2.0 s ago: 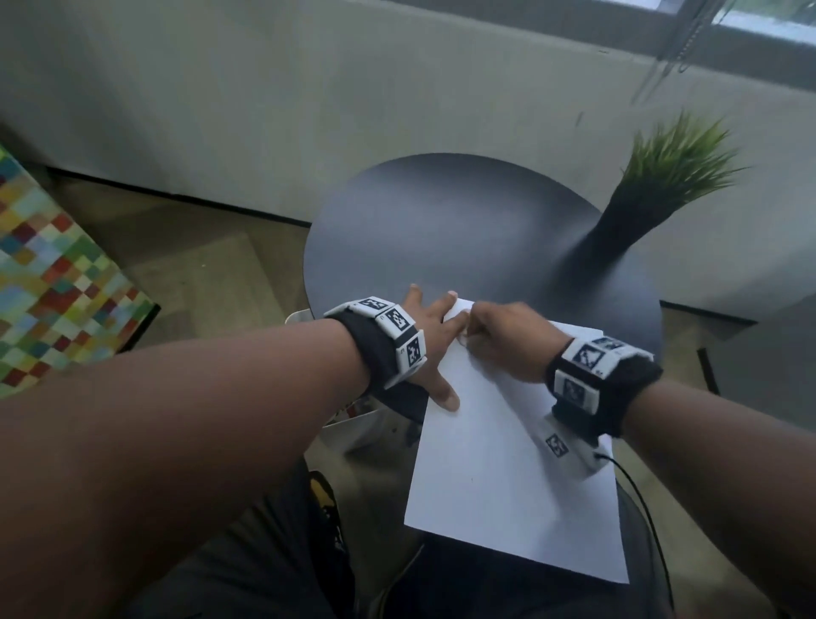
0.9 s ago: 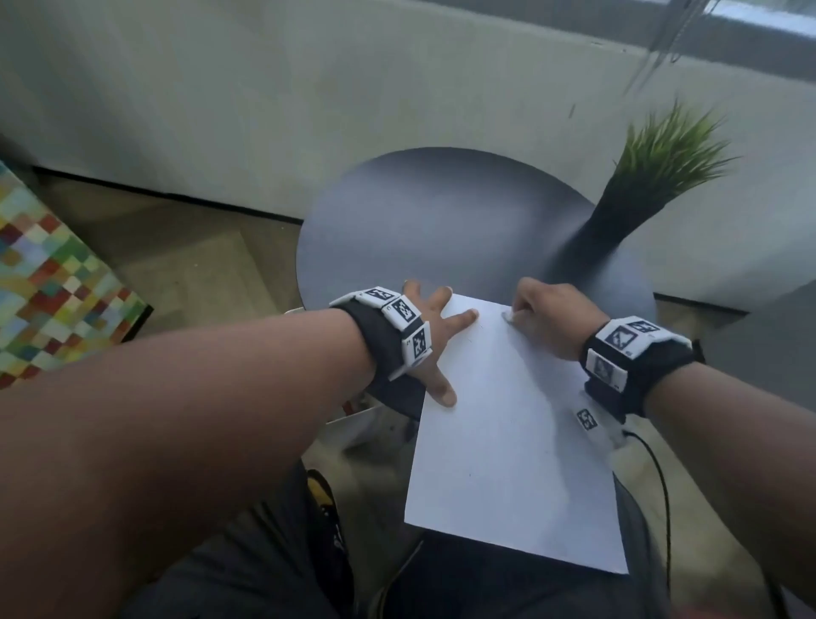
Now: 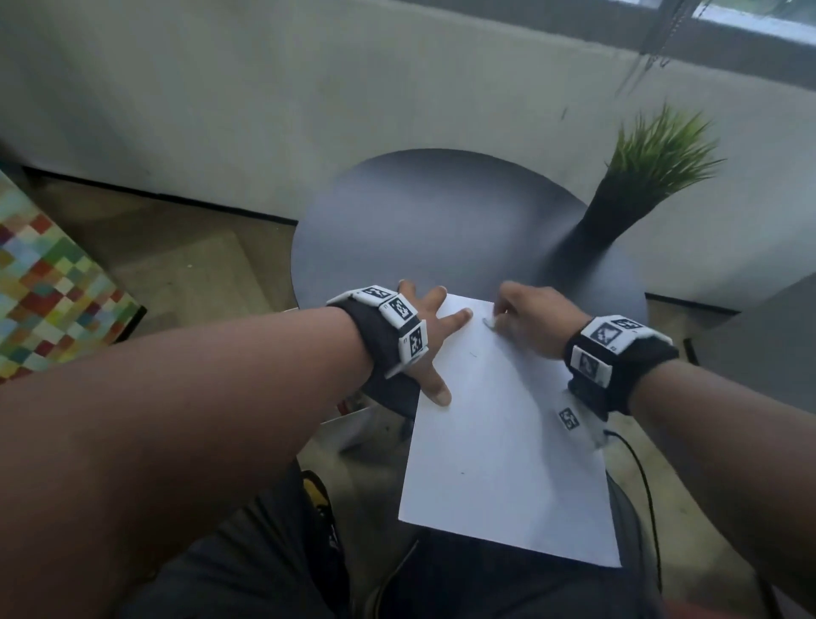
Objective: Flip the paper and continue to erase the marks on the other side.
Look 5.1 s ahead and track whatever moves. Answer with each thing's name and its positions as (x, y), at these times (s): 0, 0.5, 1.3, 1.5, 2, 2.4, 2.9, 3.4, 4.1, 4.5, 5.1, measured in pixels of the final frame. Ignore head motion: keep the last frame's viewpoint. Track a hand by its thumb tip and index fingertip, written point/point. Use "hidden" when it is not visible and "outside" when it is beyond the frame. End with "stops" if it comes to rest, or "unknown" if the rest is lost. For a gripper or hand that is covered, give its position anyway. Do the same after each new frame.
white sheet of paper: (509, 419) (509, 421) (507, 421) (489, 398) (453, 332) (502, 221) (491, 245) (447, 374) (465, 439) (466, 440) (493, 440)
small white eraser: (490, 323) (458, 343) (533, 332) (574, 317) (581, 318) (589, 319) (589, 319) (546, 321) (501, 323) (502, 332) (483, 356)
left hand: (446, 401)/(466, 309) (444, 402)/(466, 313) (444, 400)/(466, 308) (426, 383)/(439, 300) (404, 242)/(427, 191) (400, 142)/(410, 99) (408, 205)/(416, 157) (427, 317)/(436, 261) (482, 388)/(489, 320) (484, 394)/(491, 319) (491, 389)/(476, 316)
right hand: (494, 320)/(499, 318) (474, 339)/(475, 340) (538, 331)/(545, 330) (585, 316)/(582, 315) (534, 324)/(543, 309) (597, 242)/(605, 256) (604, 248)/(600, 246) (569, 309)/(563, 308) (502, 322)/(507, 320) (508, 329)/(512, 329) (490, 353)/(494, 352)

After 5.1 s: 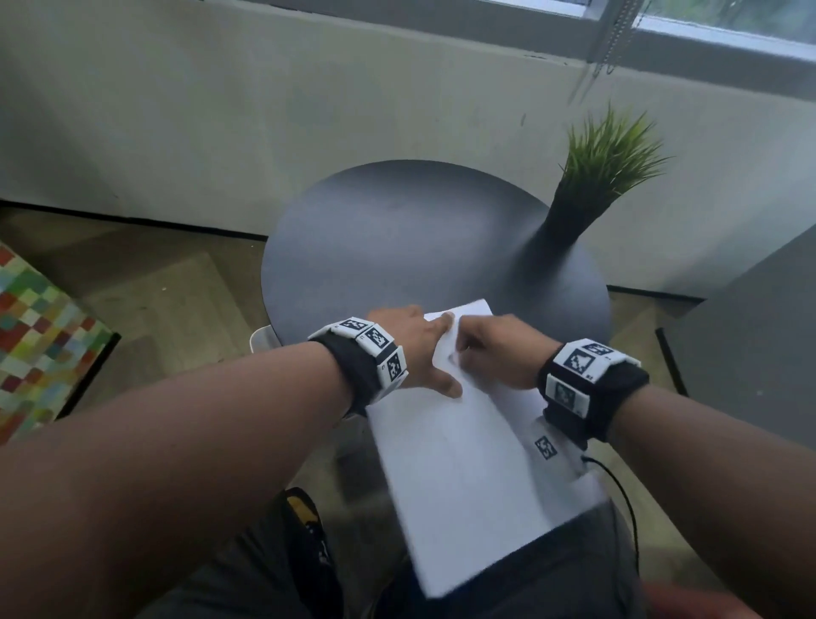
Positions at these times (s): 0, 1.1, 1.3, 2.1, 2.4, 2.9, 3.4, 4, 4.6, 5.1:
white sheet of paper: (469, 440) (497, 420) (495, 420) stops
small white eraser: (455, 359) (432, 340) (443, 321) (426, 360) (455, 327) (457, 324) (459, 322) (465, 329) (462, 348) (443, 365)
left hand: (464, 391)/(447, 320) (430, 388)/(442, 301) (431, 387)/(443, 300) (429, 385)/(444, 298) (422, 393)/(443, 301) (415, 395)/(444, 302) stops
right hand: (461, 355)/(465, 354) (438, 336)/(448, 337) (445, 313)/(455, 317) (433, 356)/(440, 353) (455, 323)/(462, 321) (424, 365)/(421, 363) (462, 318)/(466, 318) (467, 327)/(474, 326) (469, 346)/(469, 345) (437, 373)/(432, 372)

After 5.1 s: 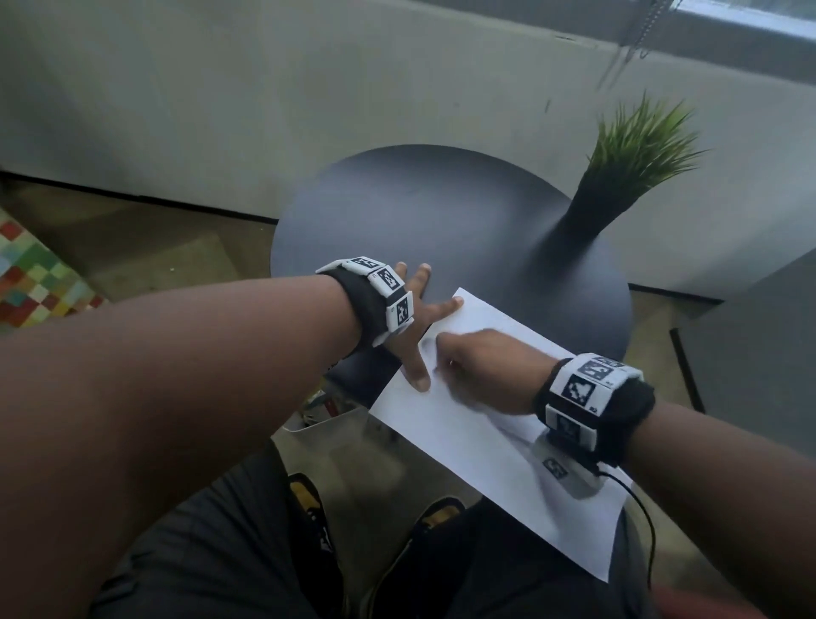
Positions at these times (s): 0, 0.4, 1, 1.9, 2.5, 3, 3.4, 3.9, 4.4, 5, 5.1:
white sheet of paper: (502, 421) (502, 422) (501, 423) (502, 425) (499, 404) (495, 404) (495, 404) (500, 406) (491, 414) (487, 423) (464, 431)
small white eraser: (456, 360) (439, 375) (443, 389) (466, 334) (477, 324) (452, 321) (464, 321) (479, 321) (485, 323) (491, 325) (482, 335)
left hand: (424, 388)/(459, 292) (422, 388)/(460, 292) (423, 386)/(460, 292) (420, 387)/(460, 294) (423, 380)/(448, 304) (419, 386)/(444, 299) (423, 388)/(442, 302) (420, 385)/(448, 294) (411, 385)/(448, 294) (402, 376)/(451, 299) (432, 379)/(459, 298)
right hand: (450, 369)/(444, 367) (454, 371)/(447, 369) (456, 383)/(452, 381) (470, 332)/(471, 328) (476, 320)/(486, 322) (453, 317)/(456, 318) (430, 338)/(425, 342) (485, 320)/(491, 323) (448, 377)/(449, 378) (496, 322)/(506, 326) (484, 331)/(495, 336)

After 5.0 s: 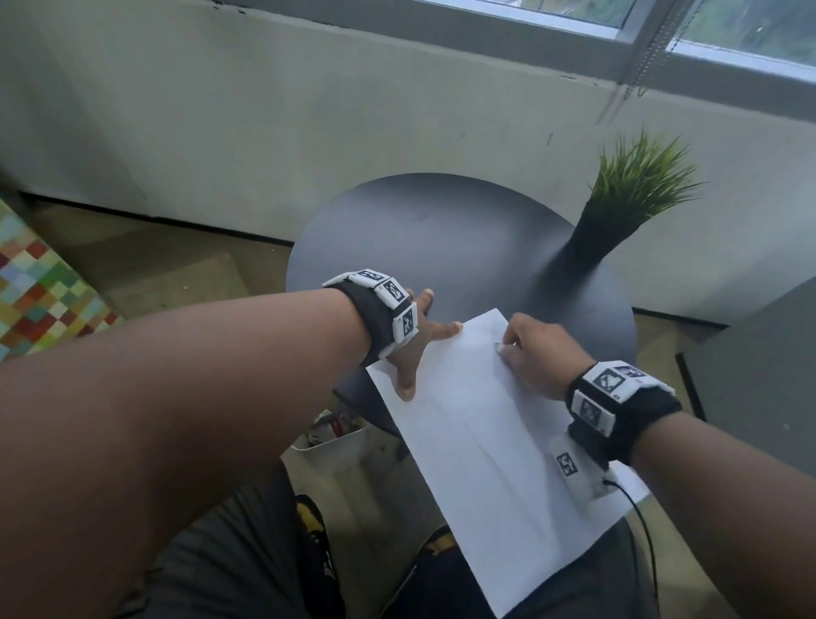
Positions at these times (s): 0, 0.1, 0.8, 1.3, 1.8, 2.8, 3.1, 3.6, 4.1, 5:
white sheet of paper: (495, 444) (472, 452) (422, 451) (411, 449) (407, 432) (412, 420) (416, 410) (420, 404) (422, 403) (436, 403)
small white eraser: (498, 347) (489, 356) (485, 340) (455, 388) (492, 347) (489, 378) (470, 399) (497, 365) (481, 374) (452, 392)
left hand: (411, 396)/(459, 321) (440, 399)/(466, 320) (437, 414)/(473, 322) (437, 414)/(477, 324) (453, 419)/(472, 333) (452, 417)/(477, 333) (455, 409)/(480, 331) (449, 424)/(478, 326) (450, 425)/(477, 325) (429, 412)/(448, 316)
right hand: (503, 344)/(513, 348) (492, 352)/(503, 358) (488, 334)/(496, 339) (470, 385)/(473, 387) (496, 342)/(501, 343) (495, 375)/(498, 374) (487, 395)/(481, 395) (502, 362)/(511, 362) (486, 439)/(484, 444) (458, 389)/(465, 388)

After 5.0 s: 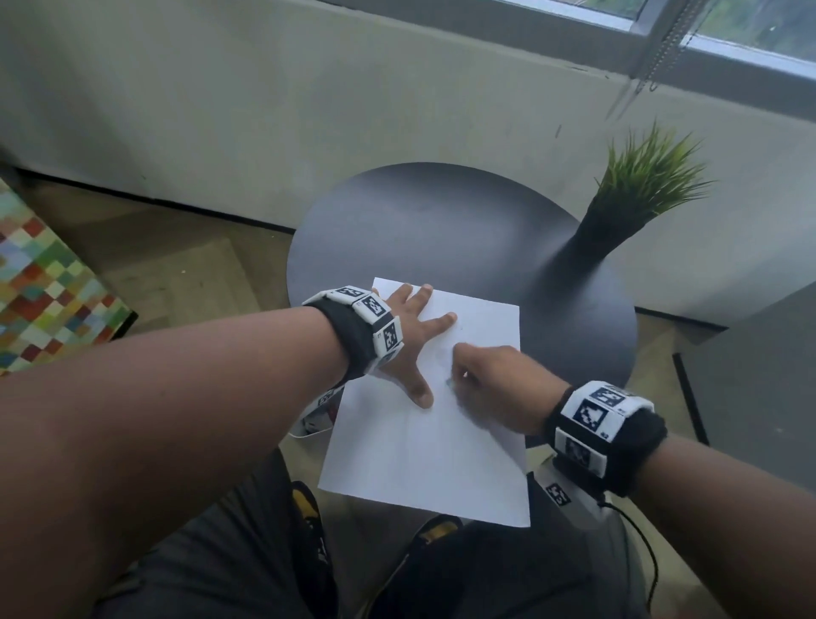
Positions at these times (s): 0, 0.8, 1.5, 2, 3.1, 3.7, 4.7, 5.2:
white sheet of paper: (435, 394) (437, 392) (435, 391) (436, 388) (443, 386) (446, 386) (450, 380) (451, 370)
small white eraser: (451, 384) (438, 386) (457, 365) (469, 351) (441, 336) (427, 375) (455, 406) (499, 370)
left hand: (428, 403)/(449, 308) (427, 405)/(451, 308) (420, 418)/(441, 326) (416, 424)/(441, 320) (412, 412)/(418, 317) (412, 414)/(436, 329) (418, 414)/(451, 336) (432, 415)/(477, 343)
right hand: (457, 382)/(465, 381) (452, 381)/(454, 384) (465, 348)/(483, 347) (472, 346)/(477, 346) (443, 330)/(451, 331) (436, 371)/(436, 372) (464, 401)/(471, 400) (502, 368)/(513, 371)

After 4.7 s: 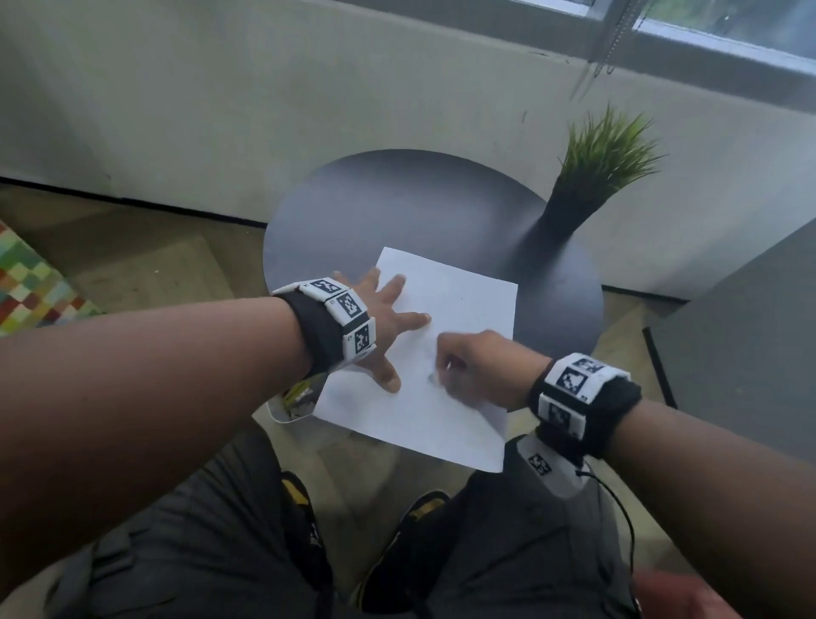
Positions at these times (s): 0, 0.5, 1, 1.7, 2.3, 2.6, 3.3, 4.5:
white sheet of paper: (428, 355) (429, 345) (429, 338) (430, 332) (429, 325) (429, 324) (432, 316) (437, 316)
small white eraser: (433, 378) (474, 342) (454, 382) (472, 356) (458, 357) (462, 344) (484, 340) hidden
left hand: (399, 388)/(428, 313) (412, 388)/(452, 319) (418, 383)/(456, 315) (417, 386)/(455, 314) (416, 404)/(456, 318) (417, 404)/(456, 316) (421, 397)/(435, 308) (417, 403)/(453, 318)
right hand: (442, 372)/(448, 371) (477, 340)/(487, 342) (464, 376)/(469, 374) (476, 354)/(484, 354) (463, 350)/(469, 348) (466, 343)/(472, 338) (483, 337)/(492, 338) (431, 380)/(434, 376)

